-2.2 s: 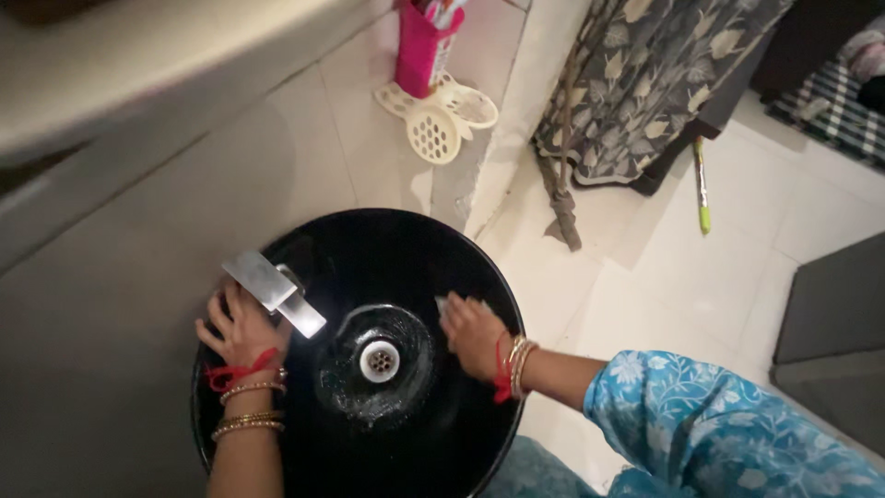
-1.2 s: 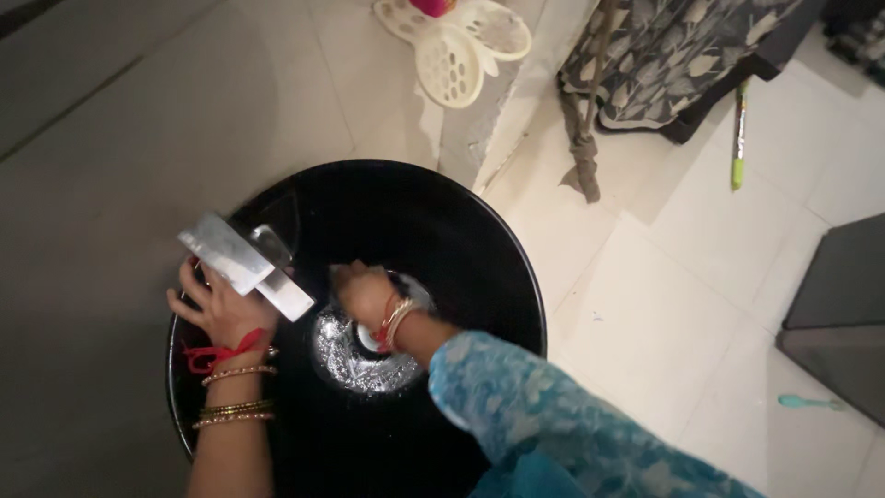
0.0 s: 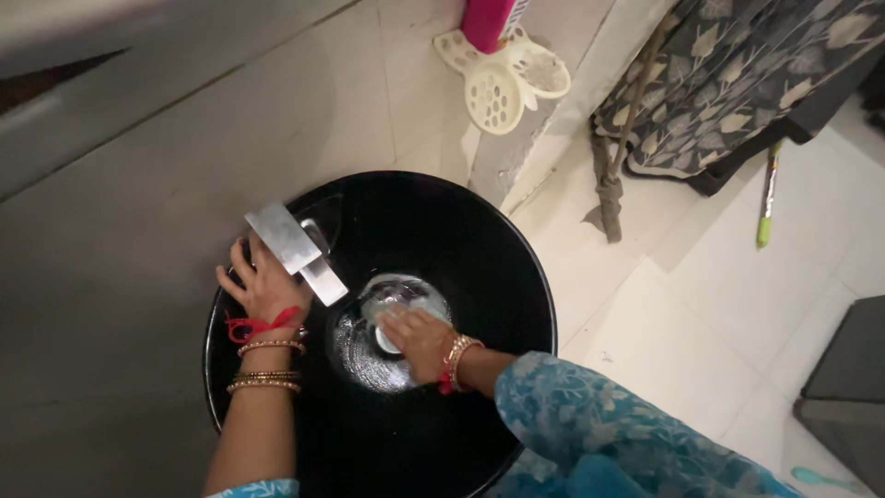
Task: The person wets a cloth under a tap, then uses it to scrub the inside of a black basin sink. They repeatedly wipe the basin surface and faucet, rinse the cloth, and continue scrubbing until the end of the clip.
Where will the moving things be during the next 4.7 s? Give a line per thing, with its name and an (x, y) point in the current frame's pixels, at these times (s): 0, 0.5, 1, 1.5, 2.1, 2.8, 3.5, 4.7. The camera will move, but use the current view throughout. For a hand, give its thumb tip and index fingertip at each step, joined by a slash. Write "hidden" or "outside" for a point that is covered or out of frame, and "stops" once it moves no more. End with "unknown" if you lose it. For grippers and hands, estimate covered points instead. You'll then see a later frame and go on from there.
pale green cloth: (380, 313) (381, 341) (362, 305) (370, 349) (227, 257) (224, 275) (198, 260) (277, 313)
left hand: (315, 268)/(259, 230) (321, 265)/(262, 227) (325, 267)/(267, 233) (313, 289)/(269, 249) (189, 272)/(236, 243) (198, 285)/(241, 264) (187, 294)/(209, 273) (218, 281)/(212, 270)
right hand: (414, 358)/(375, 320) (379, 339)/(394, 332) (371, 329)/(360, 305) (394, 363)/(370, 357) (241, 271)/(219, 246) (249, 286)/(227, 279) (200, 243)/(191, 245) (266, 328)/(251, 321)

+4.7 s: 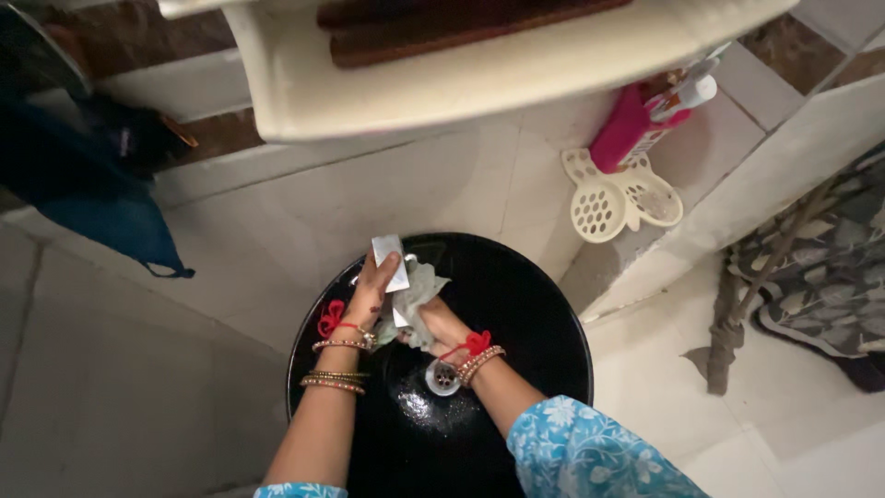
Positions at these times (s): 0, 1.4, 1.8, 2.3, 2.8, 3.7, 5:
pale green cloth: (415, 297) (412, 354) (447, 294) (447, 269) (450, 258) (443, 282) (438, 352)
left hand: (392, 254)/(389, 244) (370, 345)/(422, 350) (413, 298)/(380, 275) (445, 254)/(437, 215) (445, 262)/(429, 222) (447, 267)/(429, 222) (445, 364)/(430, 341)
right hand: (403, 303)/(395, 293) (420, 371)/(409, 351) (451, 297)/(449, 277) (441, 283)/(437, 266) (451, 260)/(460, 243) (420, 248)/(410, 250) (450, 331)/(427, 333)

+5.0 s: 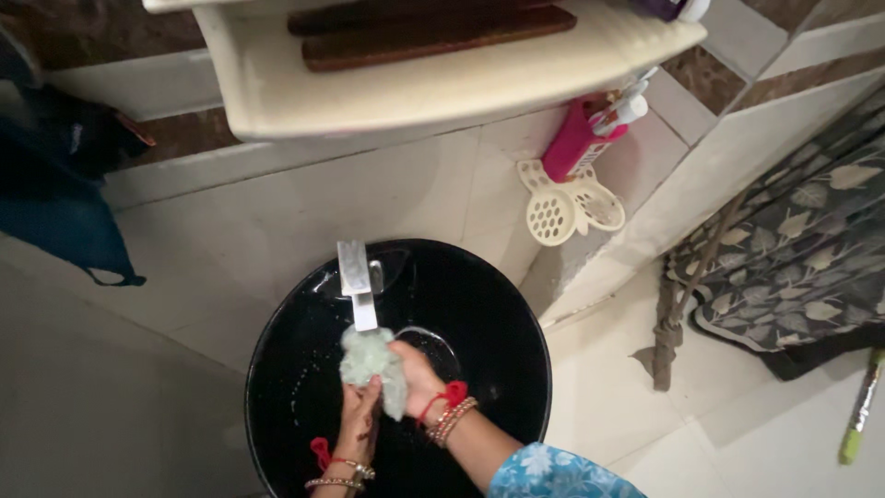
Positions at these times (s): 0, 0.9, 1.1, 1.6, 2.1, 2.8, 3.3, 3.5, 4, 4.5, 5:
pale green cloth: (371, 362) (362, 231) (371, 237) (371, 280) (370, 322) (417, 360) (413, 249) (437, 295) (426, 241) (494, 253) (519, 328)
left hand: (378, 375)/(363, 352) (344, 234)/(357, 224) (356, 250)/(366, 242) (367, 267)/(372, 260) (367, 256)/(376, 259) (393, 340)/(408, 341) (387, 303)/(352, 278) (418, 288)/(411, 243) (417, 284)/(413, 247) (344, 320)/(314, 279) (323, 320)/(290, 279)
right hand: (383, 341)/(359, 345) (378, 247)/(389, 217) (382, 252)/(392, 220) (386, 252)/(396, 225) (389, 256)/(397, 230) (408, 361)/(407, 342) (424, 267)/(420, 233) (411, 266)/(395, 247) (418, 270)/(404, 251) (483, 255)/(483, 221) (522, 352)/(515, 317)

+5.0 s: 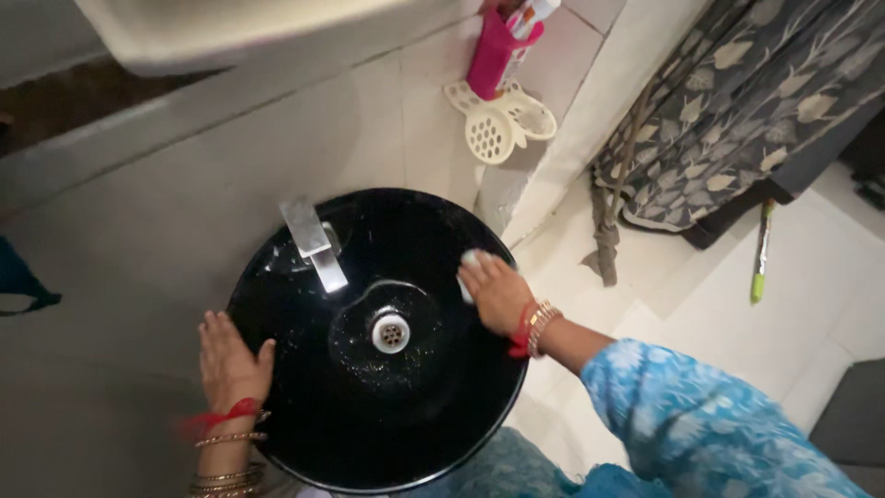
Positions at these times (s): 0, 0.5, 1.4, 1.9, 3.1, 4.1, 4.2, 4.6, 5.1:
pale green cloth: (469, 274) (350, 422) (478, 414) (455, 425) (336, 372) (337, 315) (357, 317) (383, 393) (367, 366)
left hand: (271, 339)/(217, 309) (269, 370)/(203, 349) (351, 382)/(291, 375) (347, 358)/(296, 339) (226, 408)/(241, 380) (267, 432)/(256, 404) (257, 432)/(252, 406) (257, 385)/(249, 363) (382, 390)/(318, 347)
right hand: (478, 294)/(461, 266) (342, 457)/(333, 407) (514, 442)/(456, 427) (459, 441)/(441, 426) (320, 359)/(318, 352) (330, 345)/(325, 305) (344, 346)/(347, 304) (384, 416)/(366, 395) (351, 334)/(351, 349)

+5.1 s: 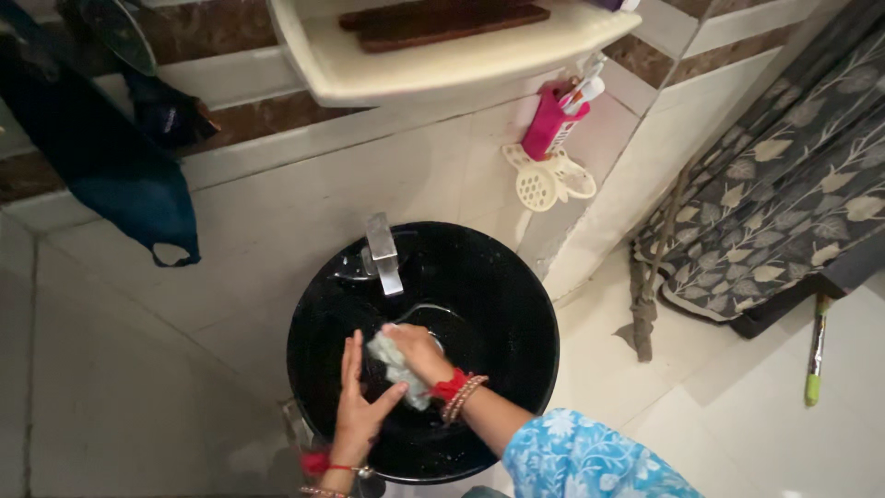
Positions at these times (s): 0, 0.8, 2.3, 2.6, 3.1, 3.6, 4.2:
pale green cloth: (396, 367) (386, 356) outside outside hidden hidden hidden
left hand: (403, 387)/(356, 336) (372, 352)/(369, 344) outside outside outside unknown
right hand: (387, 333)/(384, 348) (419, 350)/(411, 323) outside outside unknown

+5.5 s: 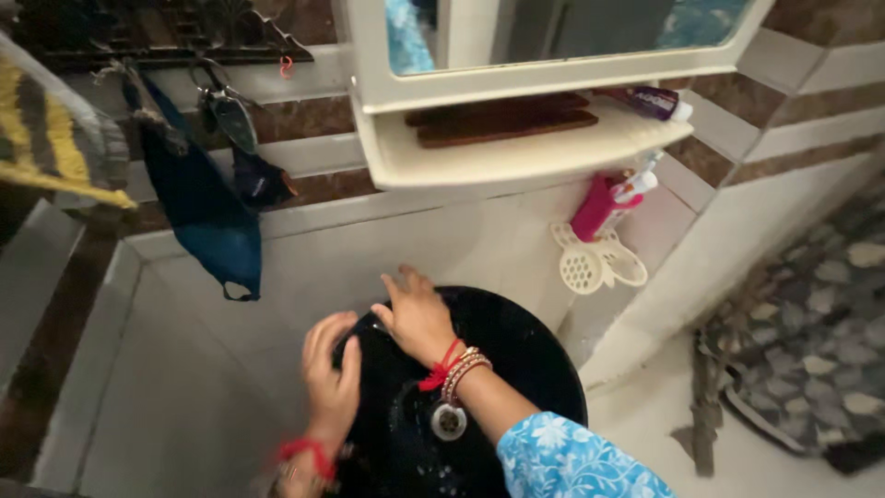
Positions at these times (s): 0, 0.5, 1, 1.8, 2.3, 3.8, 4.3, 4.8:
chrome faucet lever handle: hidden (421, 325) (426, 279) (426, 279) (426, 279) (421, 287) (412, 275) hidden
left hand: (352, 341)/(350, 324) (367, 329)/(362, 315) (388, 345)/(401, 348) (426, 335)/(436, 340) (424, 331)/(423, 329) (447, 286)/(444, 284) (424, 283)/(414, 261) (399, 267)/(411, 269)
right hand: (374, 311)/(385, 277) (414, 327)/(419, 291) (424, 333)/(414, 333) (414, 349)/(420, 345) (421, 350)/(415, 346) (422, 333)/(417, 338) (447, 268)/(445, 273) (400, 271)/(394, 267)

